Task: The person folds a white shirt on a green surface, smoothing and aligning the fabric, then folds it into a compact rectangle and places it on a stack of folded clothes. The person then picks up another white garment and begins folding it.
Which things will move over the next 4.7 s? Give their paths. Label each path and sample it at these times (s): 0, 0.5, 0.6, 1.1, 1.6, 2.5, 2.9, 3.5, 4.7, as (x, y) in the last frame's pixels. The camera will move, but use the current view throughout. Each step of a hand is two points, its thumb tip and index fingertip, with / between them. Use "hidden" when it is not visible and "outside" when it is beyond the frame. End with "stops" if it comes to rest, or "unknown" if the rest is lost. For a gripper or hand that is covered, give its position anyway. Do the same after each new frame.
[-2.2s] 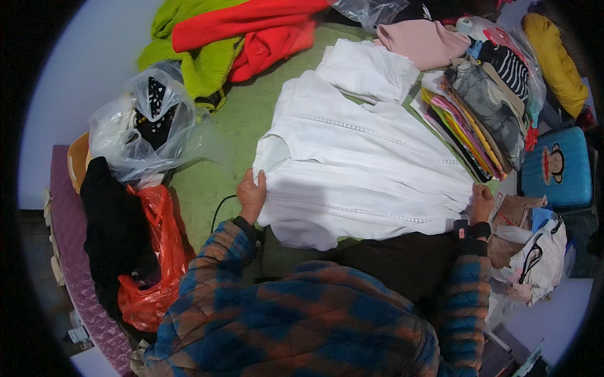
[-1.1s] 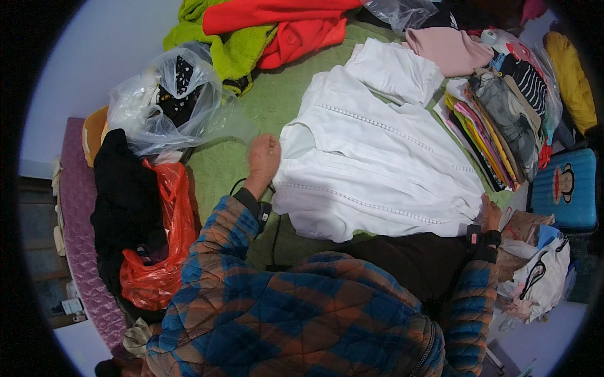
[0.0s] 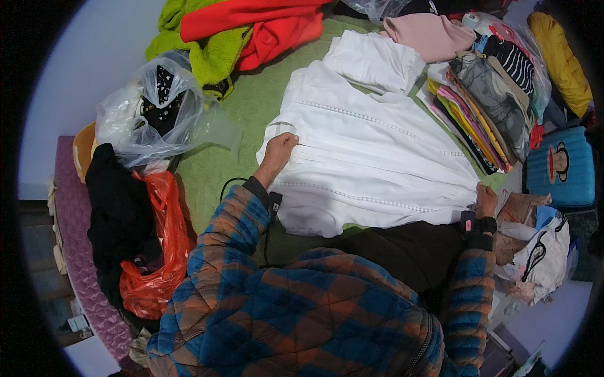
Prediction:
white blouse with lace trim: (361, 157) (370, 163) (372, 166) (369, 163) (367, 161) (364, 158) (364, 155) (380, 160) (397, 174)
left hand: (297, 139)/(294, 145) (287, 137)/(289, 137) (286, 137)/(290, 138) (286, 134)/(290, 138) (293, 138)/(295, 141) (282, 120)/(275, 119) (285, 117)/(282, 108) (320, 92)/(330, 82) (368, 134)/(373, 133)
right hand: (479, 182)/(477, 191) (480, 177)/(475, 179) (483, 178)/(478, 179) (472, 179)/(468, 182) (478, 182)/(476, 182) (483, 185)/(481, 187) (481, 185)/(479, 187) (487, 189)/(486, 190) (476, 147)/(471, 145)

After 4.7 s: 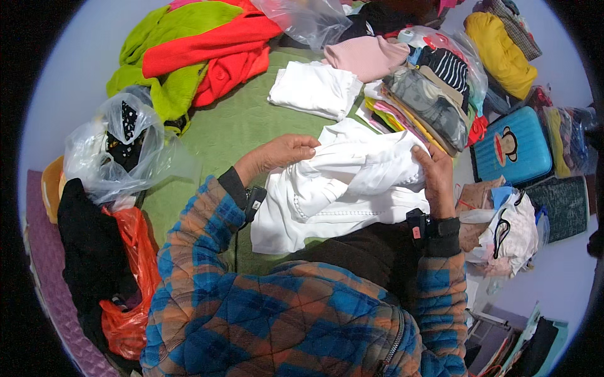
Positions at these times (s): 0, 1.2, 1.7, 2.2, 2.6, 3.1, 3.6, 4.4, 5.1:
white blouse with lace trim: (347, 185) (429, 98) (464, 55) (436, 69) (417, 66) (351, 94) (344, 156) (336, 159) (332, 166)
left hand: (317, 154)/(321, 153) outside unknown
right hand: (414, 148)/(410, 147) (559, 115)/(558, 104) unknown

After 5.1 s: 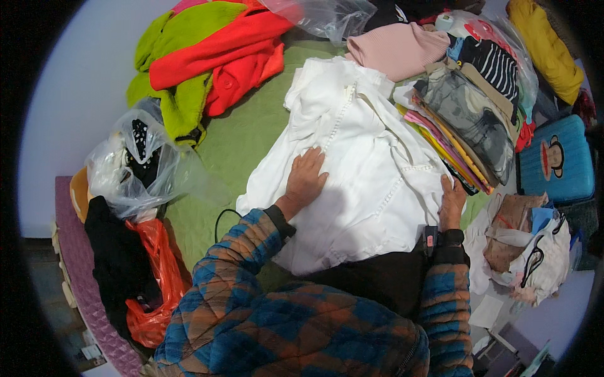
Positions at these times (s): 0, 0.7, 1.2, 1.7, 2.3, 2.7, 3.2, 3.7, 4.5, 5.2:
left hand: (324, 176)/(323, 156) (263, 172)/(255, 164) (250, 165)/(247, 172) (280, 146)/(274, 145) (283, 143)/(277, 141) (271, 133)/(267, 136) (270, 134)/(270, 134) (263, 137)/(263, 141) (258, 136)/(259, 143) (256, 135)/(256, 143)
right hand: (444, 176)/(444, 175) (445, 178)/(445, 175) (445, 179)/(445, 177) (446, 179)/(447, 175) (453, 181)/(452, 178) (452, 181)/(451, 182) (454, 182)/(452, 179) (463, 206)/(461, 205) (470, 265)/(464, 262) (460, 271)/(463, 260)

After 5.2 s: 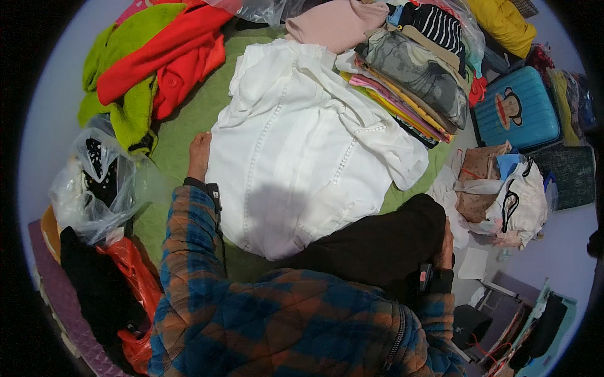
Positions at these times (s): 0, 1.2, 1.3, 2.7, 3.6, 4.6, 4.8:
left hand: (208, 132)/(210, 140) (210, 133)/(211, 139) (211, 136)/(212, 141) (192, 198)/(196, 195) (286, 238)/(293, 225) (295, 236)/(295, 221) (305, 213)/(302, 187)
right hand: (440, 227)/(440, 215) (438, 229)/(436, 220) (437, 230)/(436, 221) (433, 230)/(435, 221) (432, 230)/(436, 220) (463, 212)/(457, 213) (456, 164)/(454, 165)

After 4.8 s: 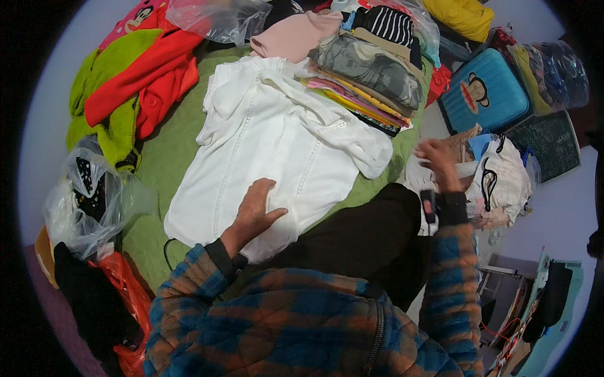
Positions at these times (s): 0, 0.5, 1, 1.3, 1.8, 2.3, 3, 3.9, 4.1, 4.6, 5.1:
white blouse with lace trim: (276, 160) (272, 158) (277, 146) (271, 141) (290, 154) (287, 156) (282, 164) (291, 155) (297, 155) (280, 142) (268, 150)
left hand: (281, 211)/(274, 186) (294, 234)/(296, 229) (326, 127)/(322, 128) (315, 118)/(313, 119) (297, 125)/(304, 109) (278, 124)/(281, 115) (269, 137)/(272, 125) (303, 96)/(303, 88) (327, 87)/(329, 79) (379, 117)/(378, 111) (377, 141)/(379, 135)
right hand: (421, 148)/(420, 150) (380, 160)/(388, 157) (385, 155)/(385, 160) (391, 155)/(392, 149) (383, 158)/(381, 140) (372, 155)/(368, 144) (376, 153)/(375, 142) (416, 181)/(415, 183) (428, 185)/(423, 188) (430, 210)/(430, 212) (370, 142)/(376, 130)

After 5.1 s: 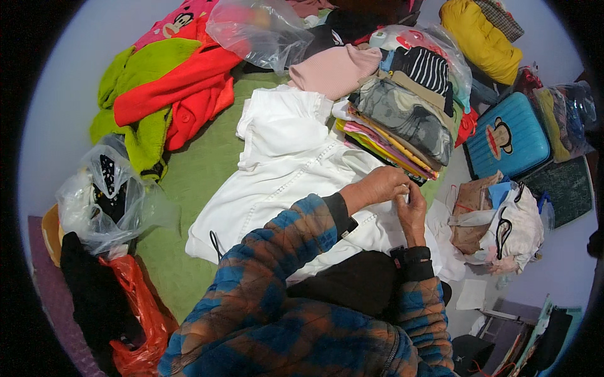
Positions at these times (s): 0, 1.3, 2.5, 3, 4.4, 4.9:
white blouse with lace trim: (298, 187) (313, 208) (327, 216) (323, 233) (294, 222) (291, 218)
left hand: (405, 191)/(407, 185) (291, 129)/(289, 120) (339, 154)/(340, 158) (342, 201)/(351, 187) (336, 219)/(339, 209) (339, 222)/(344, 211)
right hand: (397, 191)/(405, 179) (397, 196)/(397, 195) (391, 191)/(392, 202) (355, 203)/(358, 201) (351, 210)/(352, 216) (353, 212)/(353, 211)

